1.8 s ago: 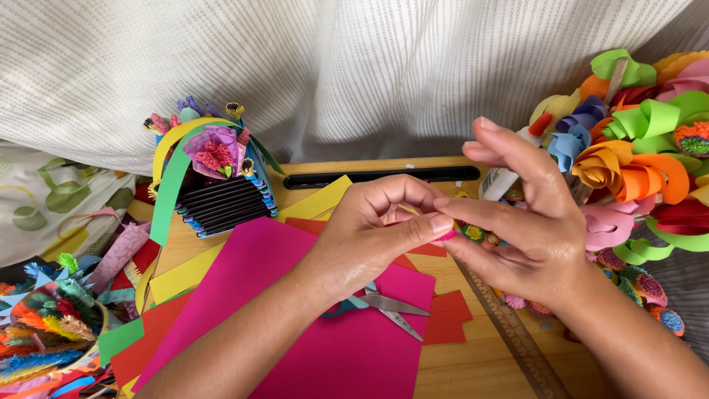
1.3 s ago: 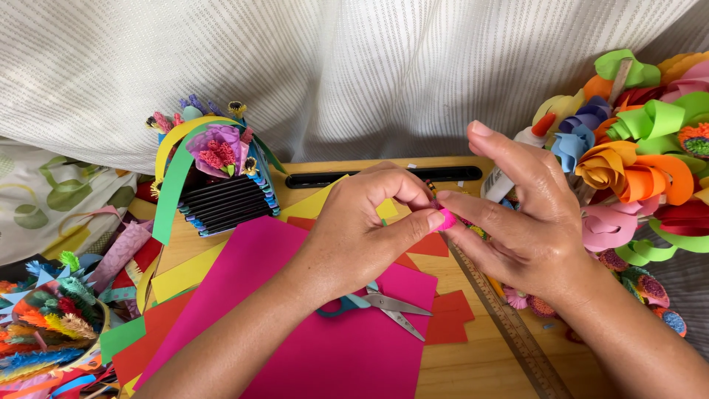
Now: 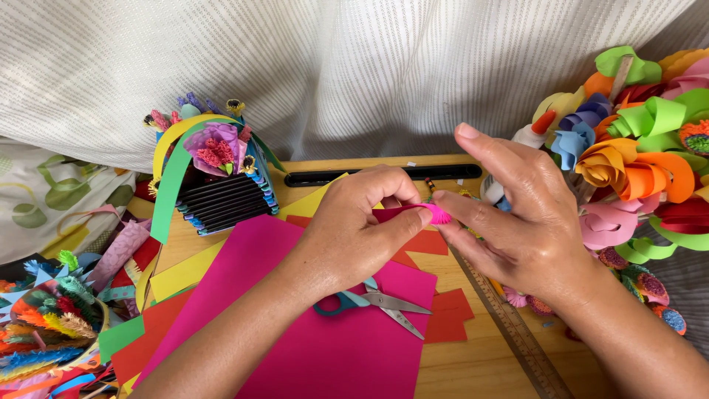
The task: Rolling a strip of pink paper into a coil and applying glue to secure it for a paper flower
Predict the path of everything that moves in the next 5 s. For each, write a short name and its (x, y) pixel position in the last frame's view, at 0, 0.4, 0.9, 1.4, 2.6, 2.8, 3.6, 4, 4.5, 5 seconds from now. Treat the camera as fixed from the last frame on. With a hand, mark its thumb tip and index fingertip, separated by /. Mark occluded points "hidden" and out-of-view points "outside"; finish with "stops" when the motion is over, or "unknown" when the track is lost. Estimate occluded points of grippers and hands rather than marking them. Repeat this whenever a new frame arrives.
fringed pink paper strip coil: (435, 214) (443, 221) (443, 222) (456, 237) (446, 211) (447, 213) (456, 236) (453, 237) (451, 224) (448, 221)
left hand: (429, 210)/(416, 220) (440, 216)/(430, 227) (440, 217)/(428, 225) (449, 235)/(465, 224) (439, 204)/(430, 210) (445, 207)/(435, 213) (448, 231)/(462, 226) (448, 230)/(451, 220) (449, 218)/(439, 216) (447, 218)/(434, 219)
right hand: (438, 215)/(440, 200) (438, 227)/(441, 204) (441, 233)/(443, 204) (447, 254)/(450, 219) (448, 207)/(446, 194) (448, 207)/(448, 196) (447, 246)/(449, 217) (447, 234)/(444, 205) (443, 219)/(441, 200) (438, 214)/(441, 200)

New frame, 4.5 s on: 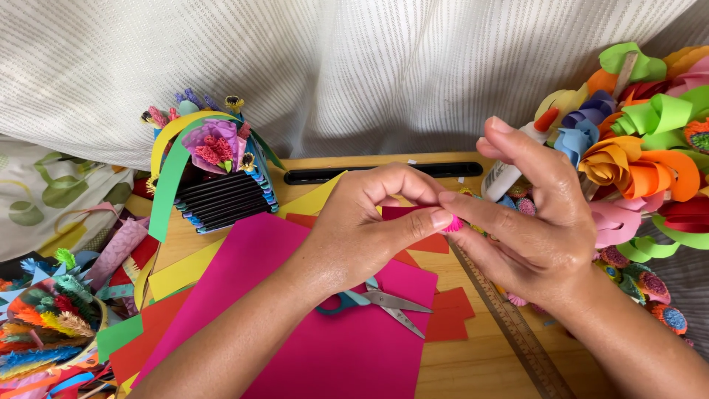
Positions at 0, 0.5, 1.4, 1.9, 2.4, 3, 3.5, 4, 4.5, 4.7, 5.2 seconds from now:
fringed pink paper strip coil: (453, 223) (450, 220) (452, 227) (452, 211) (446, 210) (453, 227) (447, 215) (440, 207) (458, 229) (455, 227) (448, 218)
left hand: (451, 216)/(441, 215) (449, 216)/(436, 217) (451, 218)/(452, 212) (446, 207)/(439, 208) (441, 203)/(430, 210) (450, 222)/(460, 216) (445, 208)/(443, 205) (435, 203)/(429, 205) (454, 221)/(471, 216) (450, 219)/(462, 215) (445, 211)/(446, 204)
right hand: (445, 217)/(443, 198) (440, 213)/(443, 198) (448, 235)/(449, 204) (445, 210)/(448, 191) (442, 212)/(442, 193) (446, 243)/(450, 207) (439, 212)/(437, 193) (442, 209)/(438, 192) (453, 247)/(453, 211) (450, 245)/(447, 209) (435, 219)/(435, 198)

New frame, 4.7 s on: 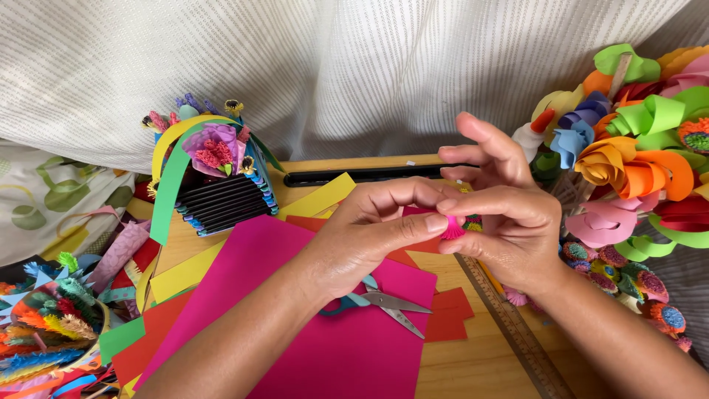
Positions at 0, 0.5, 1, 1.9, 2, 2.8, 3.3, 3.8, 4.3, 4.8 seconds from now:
fringed pink paper strip coil: (452, 227) (445, 218) (435, 211) (438, 205) (437, 204) (447, 220) (442, 210) (441, 207) (451, 228) (441, 214)
left hand: (446, 219)/(459, 216) (443, 212)/(443, 205) (432, 206)/(424, 209) (437, 202)/(437, 196) (432, 201)/(427, 201) (441, 215)/(458, 208) (440, 205)/(439, 200) (433, 201)/(427, 203) (443, 220)/(461, 219) (438, 207)/(438, 205)
right hand: (447, 246)/(444, 210) (433, 220)/(432, 199) (432, 217)/(428, 197) (440, 210)/(435, 190) (439, 205)/(438, 190) (442, 233)/(444, 201) (442, 204)/(434, 191) (443, 207)/(437, 192) (448, 234)/(444, 212) (437, 209)/(435, 192)

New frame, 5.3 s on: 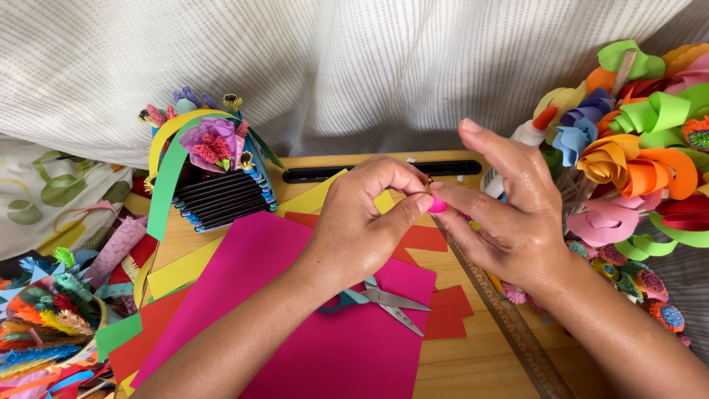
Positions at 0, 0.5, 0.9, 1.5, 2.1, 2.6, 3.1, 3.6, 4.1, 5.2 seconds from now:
fringed pink paper strip coil: (436, 204) (444, 212) (440, 209) (435, 206) (446, 214) (427, 184) (433, 197) (437, 205) (429, 186) (427, 288)
left hand: (428, 196)/(422, 201) (439, 206)/(445, 199) (438, 201)/(441, 199) (428, 201)/(425, 202) (440, 208)/(453, 203) (420, 180)/(427, 172) (422, 190)/(432, 186) (434, 198)/(433, 192) (409, 189)/(405, 163) (482, 219)/(504, 201)
right hand: (440, 199)/(437, 187) (436, 216)/(438, 194) (437, 214)/(433, 194) (437, 207)/(432, 191) (441, 224)/(442, 199) (440, 211)/(444, 177) (449, 208)/(445, 191) (440, 212)/(446, 199) (444, 196)/(448, 186) (434, 301)/(438, 292)

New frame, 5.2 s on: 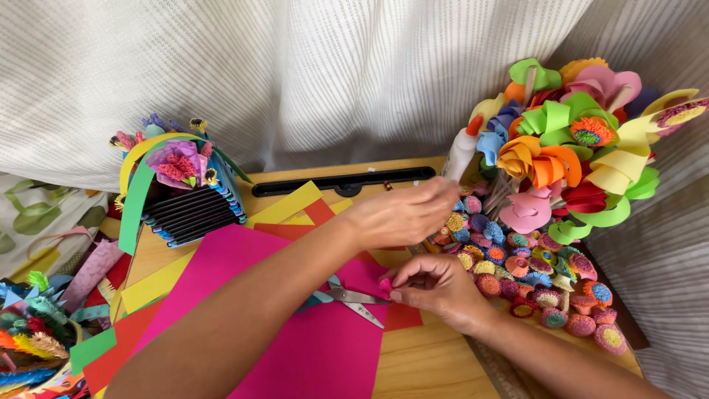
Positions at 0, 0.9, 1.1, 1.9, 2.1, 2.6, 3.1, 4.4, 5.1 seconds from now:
fringed pink paper strip coil: (385, 285) (388, 282) (390, 273) (373, 205) (384, 191) (389, 195) (380, 204) stops
white glue bottle with orange tip: (459, 158) (416, 148) (366, 146) (249, 98) (268, 99) (285, 109) (279, 108) (286, 117) (291, 120)
left hand: (430, 217)/(449, 200) (422, 155)/(428, 151) (361, 155)/(376, 130) (297, 125)/(286, 99) (308, 130)/(299, 100) (314, 126)/(310, 105) (306, 121)/(300, 99) (323, 135)/(315, 109) (337, 146)/(326, 113)
right hand: (392, 297)/(396, 287) (391, 294)/(395, 284) (392, 285)/(397, 271) (385, 208)/(387, 197) (397, 199)/(399, 189) (399, 202)/(402, 193) (390, 215)/(394, 205) stops

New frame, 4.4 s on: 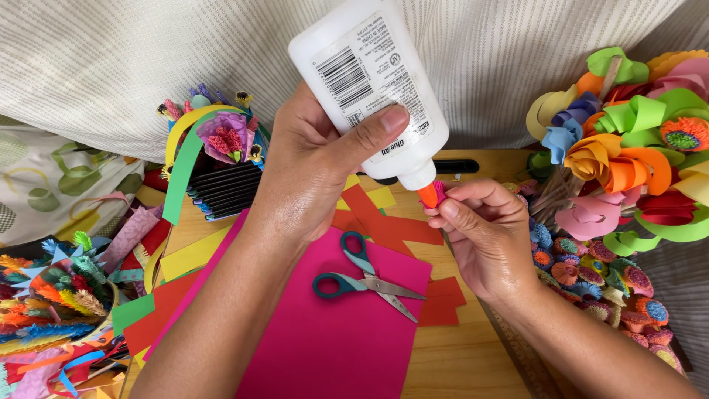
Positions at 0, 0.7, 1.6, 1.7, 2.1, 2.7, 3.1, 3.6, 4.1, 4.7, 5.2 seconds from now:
fringed pink paper strip coil: (438, 195) (434, 197) (371, 242) (370, 244) (384, 248) (403, 252) (389, 247) (373, 239) (379, 232) stops
white glue bottle with orange tip: (371, 95) (382, 99) (432, 153) (436, 151) (490, 133) (512, 143) (507, 152) stops
left hand: (400, 119)/(390, 89) (418, 133)/(404, 95) (425, 149)/(442, 129) (437, 145)/(458, 139) (492, 144)/(503, 142) (525, 164)/(532, 161) (509, 168)/(524, 170) (408, 260)/(399, 215) (393, 284)/(379, 236) (390, 282)/(377, 239) (379, 275)/(374, 254)
right hand: (446, 208)/(450, 199) (444, 208)/(448, 196) (377, 249)/(382, 241) (375, 253)/(380, 243) (362, 263)/(368, 252) (360, 268)/(363, 250) (364, 264)/(367, 246) (377, 251)/(383, 241) (389, 241)/(391, 232) stops

